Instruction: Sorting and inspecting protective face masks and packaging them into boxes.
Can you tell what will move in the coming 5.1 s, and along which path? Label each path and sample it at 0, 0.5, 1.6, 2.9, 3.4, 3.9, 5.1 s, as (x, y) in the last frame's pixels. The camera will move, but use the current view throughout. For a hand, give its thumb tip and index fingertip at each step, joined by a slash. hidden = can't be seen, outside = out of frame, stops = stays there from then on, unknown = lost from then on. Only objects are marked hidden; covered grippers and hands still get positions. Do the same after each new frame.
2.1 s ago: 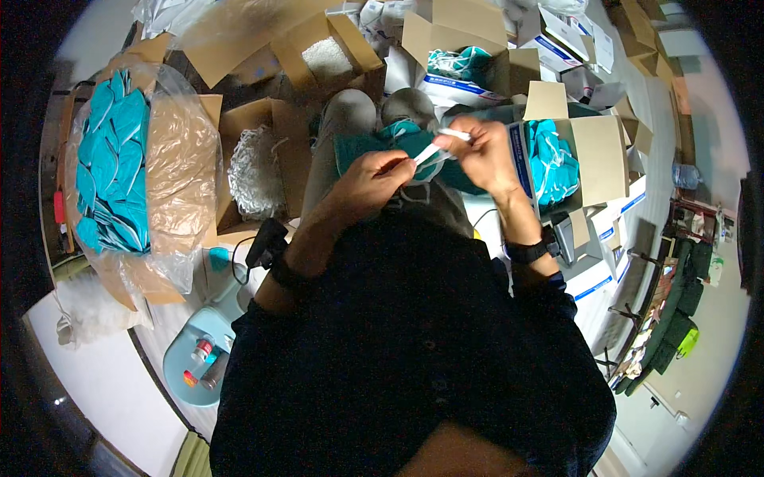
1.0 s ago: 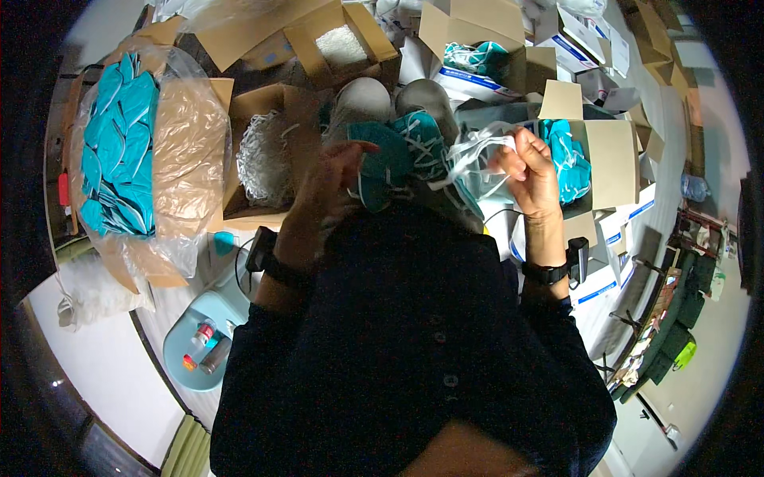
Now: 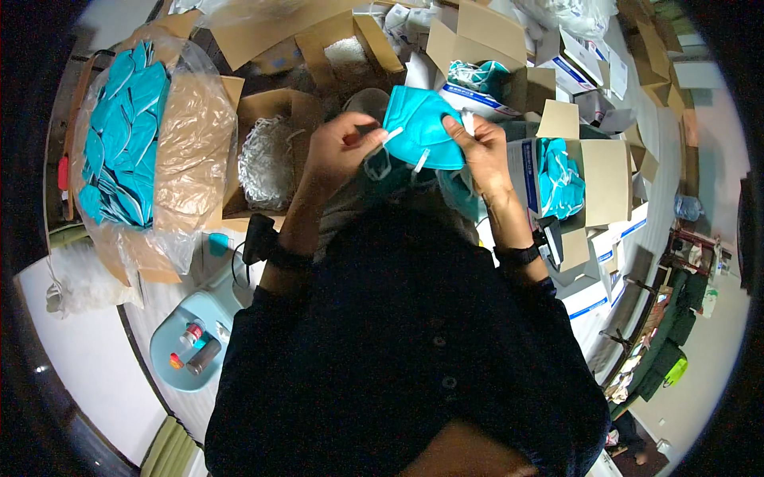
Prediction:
bunch of teal masks with white straps: (460, 188) (460, 173) hidden (436, 140) (421, 170) (442, 161) (477, 169)
teal face mask: (424, 129) (441, 104) hidden hidden hidden hidden hidden
left hand: (382, 136)/(375, 132) (440, 156)/(443, 152) (408, 164)/(407, 168) (384, 180)/(379, 199) (355, 139)/(367, 149) (337, 53)/(347, 52) (436, 120)/(427, 112)
right hand: (446, 123)/(441, 127) (471, 101)/(464, 108) (410, 150)/(418, 156) (455, 111)/(474, 122) (449, 145)/(454, 150) (514, 140)/(511, 153) (493, 112)/(488, 107)

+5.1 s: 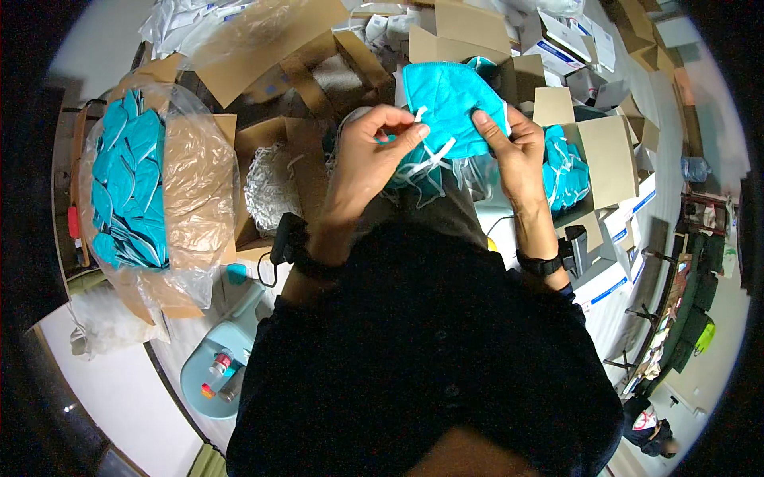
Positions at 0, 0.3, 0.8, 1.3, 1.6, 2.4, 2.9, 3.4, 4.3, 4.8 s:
bunch of teal masks with white straps: (472, 176) (470, 178) (488, 162) (477, 117) (431, 142) (478, 141) (435, 171) (453, 194) (448, 178) (462, 172)
teal face mask: (451, 110) (454, 104) (480, 100) hidden hidden hidden hidden hidden hidden hidden
teal face mask: hidden hidden hidden hidden hidden hidden hidden (389, 160) (439, 105) (440, 96)
left hand: (424, 133)/(415, 126) (441, 157)/(432, 147) (351, 137)/(373, 154) (421, 143)/(428, 167) (420, 173)/(417, 192) (385, 230)/(384, 255) (393, 203)/(410, 196) (363, 116)/(343, 103) (401, 122)/(389, 110) (435, 156)/(433, 150)
right hand: (478, 116)/(473, 112) (483, 107)/(475, 108) (494, 104)/(490, 108) (455, 116)/(442, 118) (427, 175)/(422, 167) (488, 121)/(490, 121) (458, 173)/(462, 157) (518, 165)/(514, 179) (463, 113)/(455, 111) (469, 97)/(459, 107)

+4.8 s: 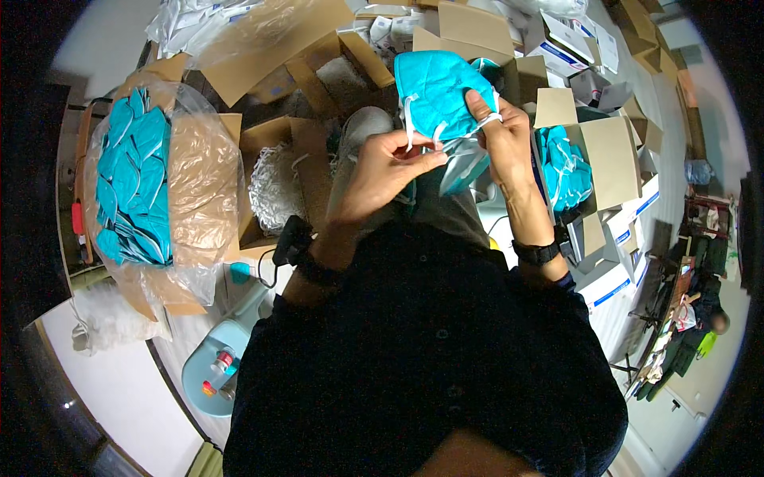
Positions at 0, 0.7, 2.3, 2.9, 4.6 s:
bunch of teal masks with white straps: (463, 171) (469, 151) (466, 153) (460, 177) (453, 180)
teal face mask: (442, 95) hidden (445, 194) hidden hidden
left hand: (437, 155)/(435, 148) (374, 115)/(384, 144) (390, 197)/(395, 218) (341, 84)/(351, 85) (403, 143)/(401, 138)
right hand: (470, 96)/(460, 106) (516, 103)/(503, 116) (463, 109)/(461, 102) (506, 146)/(501, 141) (458, 96)/(453, 104)

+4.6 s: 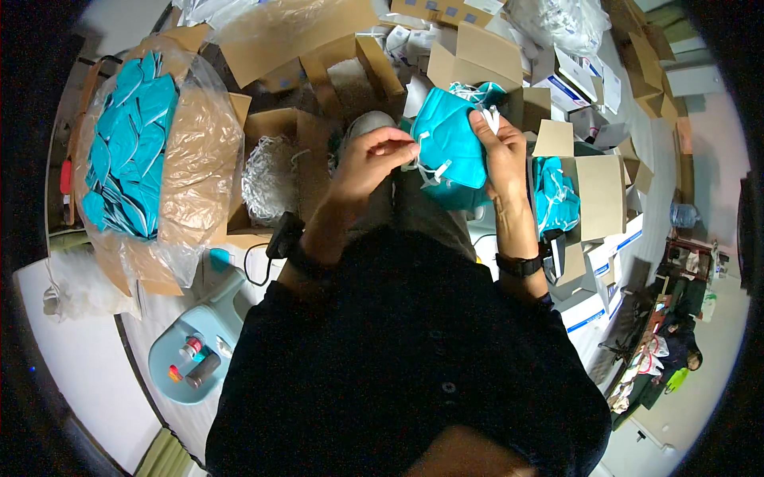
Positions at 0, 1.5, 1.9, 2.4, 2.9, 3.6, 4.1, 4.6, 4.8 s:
bunch of teal masks with white straps: (456, 193) (500, 161) (445, 124) (423, 155) (420, 141) (424, 166) (427, 165) (410, 194) (403, 199)
teal face mask: (451, 137) (437, 149) (402, 124) hidden hidden hidden hidden hidden hidden
left hand: (414, 151)/(411, 146) (419, 140)/(420, 168) (426, 156)/(423, 177) (415, 179)/(411, 202) (388, 202)/(391, 214) (381, 180)/(391, 181) (354, 138)/(364, 139) (388, 141)/(377, 156) (392, 143)/(378, 158)
right hand: (472, 114)/(466, 121) (519, 110)/(513, 109) (426, 160)/(420, 160) (437, 149)/(440, 144) (431, 149)/(431, 144) (444, 162)/(440, 156) (437, 183)/(435, 174) (393, 267)/(402, 251) (375, 287)/(394, 267)

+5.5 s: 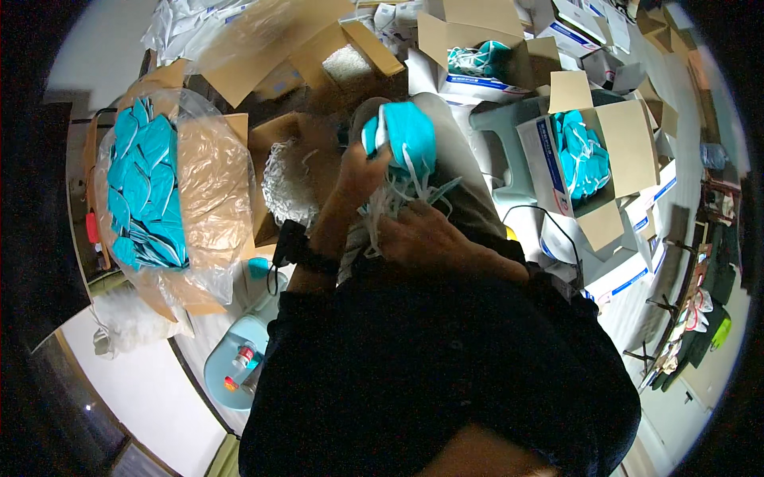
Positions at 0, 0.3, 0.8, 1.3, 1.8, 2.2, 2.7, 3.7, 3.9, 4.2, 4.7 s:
teal face mask: (401, 135) (386, 126) (407, 127) (395, 132) (391, 131) (392, 156) (398, 141) (404, 135) (401, 137) (395, 140) (400, 146)
left hand: (389, 147)/(387, 147) (380, 138)/(378, 128) (400, 146)/(399, 148) (383, 145)/(380, 147) (397, 148)/(388, 146) (378, 170)/(371, 160) (387, 149)/(367, 131) (404, 154)/(392, 159) (399, 153)/(390, 159) (392, 164)/(387, 165) (393, 172)/(387, 178)
right hand: (382, 258)/(382, 236) (393, 197)/(412, 170) (415, 149)/(415, 146) (452, 124)/(445, 122) (416, 154)/(419, 150) (457, 129)/(459, 127) (444, 136)/(427, 114) (418, 123)/(424, 111) (402, 137)/(420, 116) (394, 153)/(407, 136) (413, 143)/(412, 142)

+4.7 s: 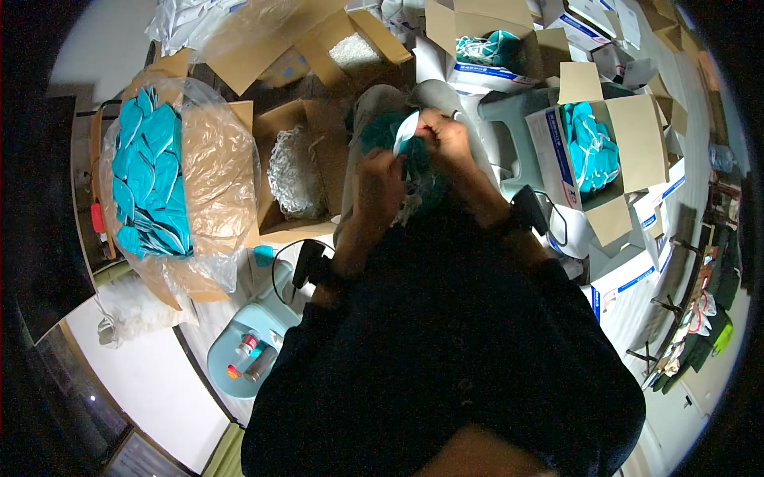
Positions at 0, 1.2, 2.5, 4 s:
bunch of teal masks with white straps: (415, 179) (406, 155) (397, 182) (397, 182)
teal face mask: (406, 134) (295, 130) hidden hidden
left hand: (398, 159)/(392, 165) (278, 140)/(282, 139) (409, 157)/(401, 164) (379, 151)/(360, 140)
right hand: (419, 131)/(418, 129) (389, 210)/(395, 207) (473, 106)/(471, 107) (415, 140)/(414, 140)

